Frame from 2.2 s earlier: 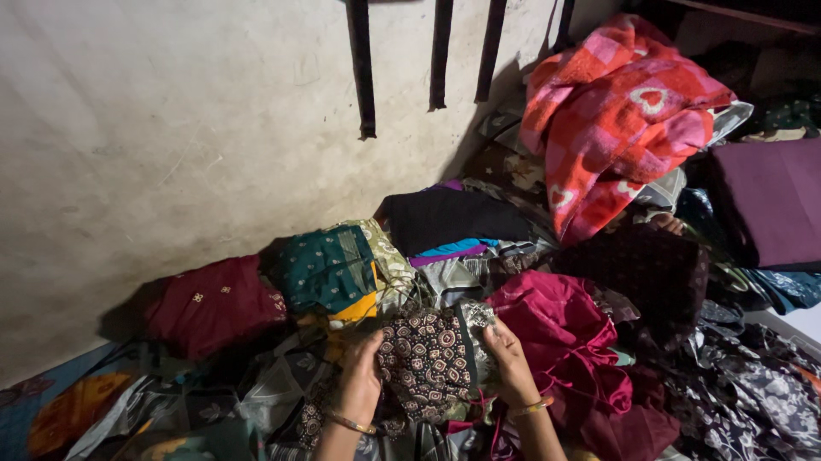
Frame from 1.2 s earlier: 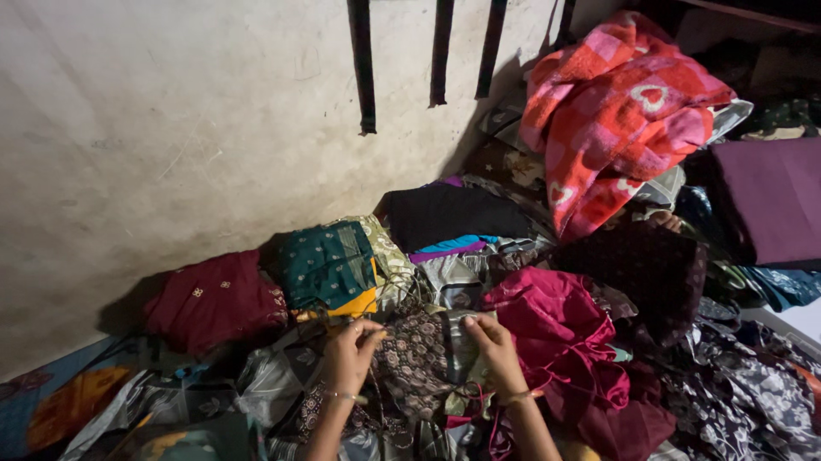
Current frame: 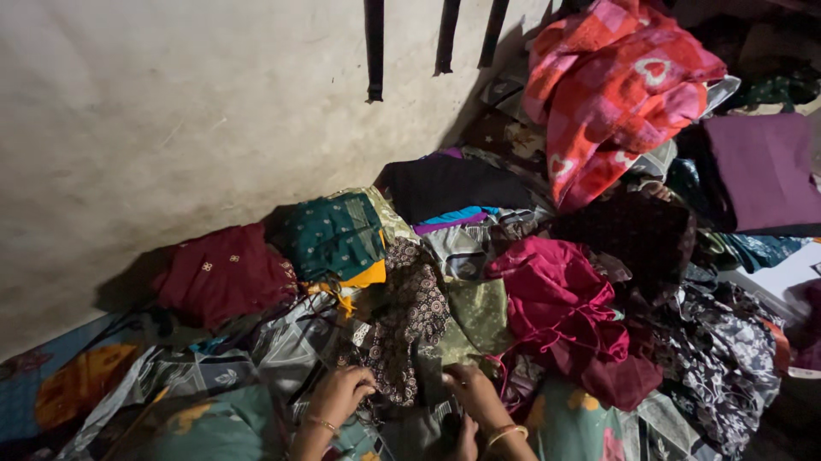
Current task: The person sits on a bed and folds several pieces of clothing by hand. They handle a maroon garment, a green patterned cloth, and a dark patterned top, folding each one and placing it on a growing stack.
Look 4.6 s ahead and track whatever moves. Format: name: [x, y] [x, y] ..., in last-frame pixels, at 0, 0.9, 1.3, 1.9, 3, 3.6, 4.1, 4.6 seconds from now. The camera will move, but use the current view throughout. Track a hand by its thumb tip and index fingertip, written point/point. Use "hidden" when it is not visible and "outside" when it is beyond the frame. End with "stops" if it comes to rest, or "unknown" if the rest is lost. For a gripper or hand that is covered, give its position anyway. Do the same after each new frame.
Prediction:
dark floral patterned blouse: [404, 336] [403, 330] [410, 333] [419, 330] [426, 339] [432, 344] [447, 350] [453, 361]
left hand: [375, 389]/[371, 382] [360, 382]/[354, 375] [362, 388]/[358, 379] [412, 389]/[407, 381] [313, 287]/[318, 281] [306, 312]/[315, 309] [365, 329]/[374, 317] [370, 306]/[372, 295]
right hand: [449, 377]/[448, 368] [474, 347]/[456, 320] [480, 357]/[459, 335] [423, 392]/[416, 375] [559, 318]/[557, 306] [557, 313]/[555, 306] [549, 319]/[547, 312] [543, 326]/[527, 321]

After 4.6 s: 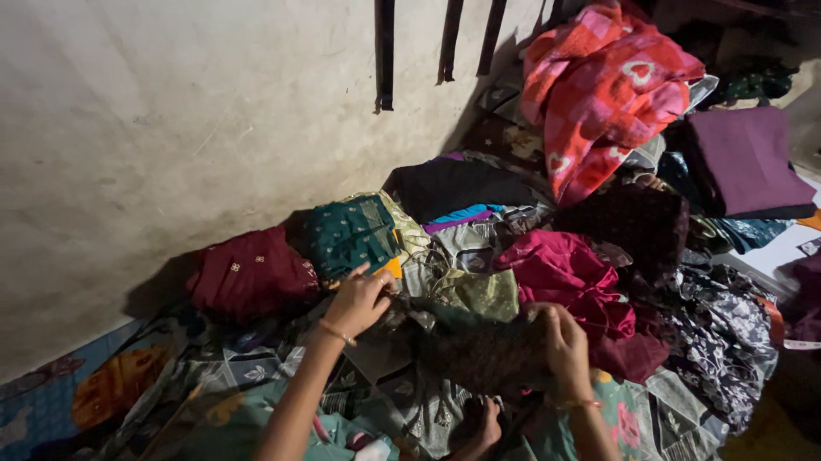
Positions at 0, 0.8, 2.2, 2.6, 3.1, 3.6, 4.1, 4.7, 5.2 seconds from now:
dark floral patterned blouse: [468, 346] [427, 379] [438, 343] [427, 335] [418, 315] [421, 279] [424, 284] [410, 320] [416, 322]
left hand: [387, 299]/[389, 289] [429, 345]/[425, 323] [304, 262]/[294, 251] [268, 234]/[259, 221] [272, 209]/[268, 205] [237, 188]/[223, 179] [256, 194]/[246, 184] [399, 255]/[394, 246] [408, 264]/[402, 249]
right hand: [549, 309]/[534, 306] [445, 338]/[441, 338] [570, 262]/[556, 250] [565, 249]/[552, 238] [544, 249]/[533, 239] [609, 191]/[609, 185] [602, 187]/[601, 177] [429, 273]/[422, 271] [421, 290]/[419, 268]

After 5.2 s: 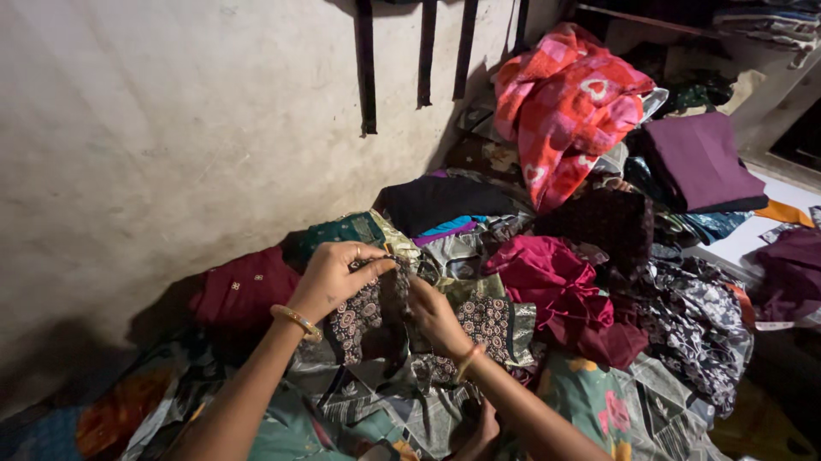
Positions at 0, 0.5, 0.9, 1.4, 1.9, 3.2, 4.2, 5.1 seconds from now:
dark floral patterned blouse: [404, 323] [405, 326] [434, 326] [436, 334] [422, 333] [435, 326] [433, 312] [433, 316]
left hand: [391, 265]/[385, 253] [378, 270]/[375, 258] [376, 252]/[379, 245] [374, 259]/[380, 228] [387, 269]/[395, 268] [388, 277]/[379, 269] [360, 283]/[359, 271] [404, 275]/[398, 268]
right hand: [408, 296]/[405, 276] [414, 305]/[399, 284] [436, 293]/[433, 279] [446, 306]/[439, 300] [390, 398]/[383, 381] [445, 259]/[446, 269] [449, 264]/[445, 269] [452, 264]/[441, 265]

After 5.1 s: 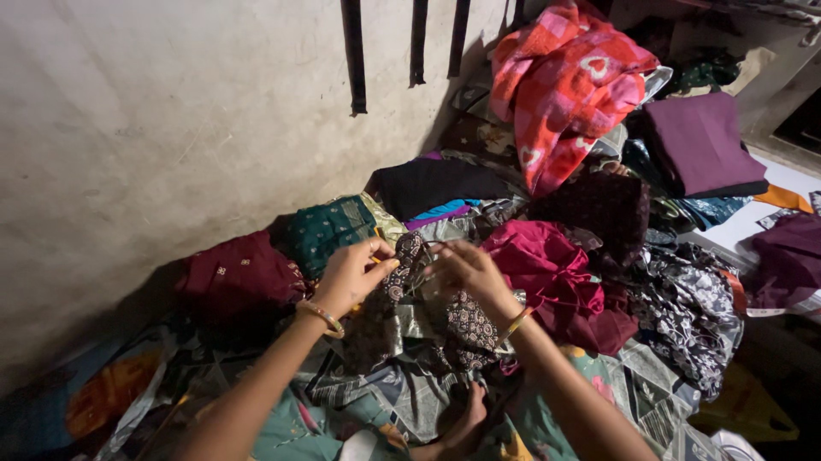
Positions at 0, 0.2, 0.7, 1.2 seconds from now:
left hand: [397, 263]/[391, 255] [396, 265]/[394, 256] [397, 273]/[397, 262] [369, 309]/[348, 316]
right hand: [447, 251]/[435, 252] [460, 250]/[466, 223] [417, 261]/[412, 251] [423, 246]/[411, 225]

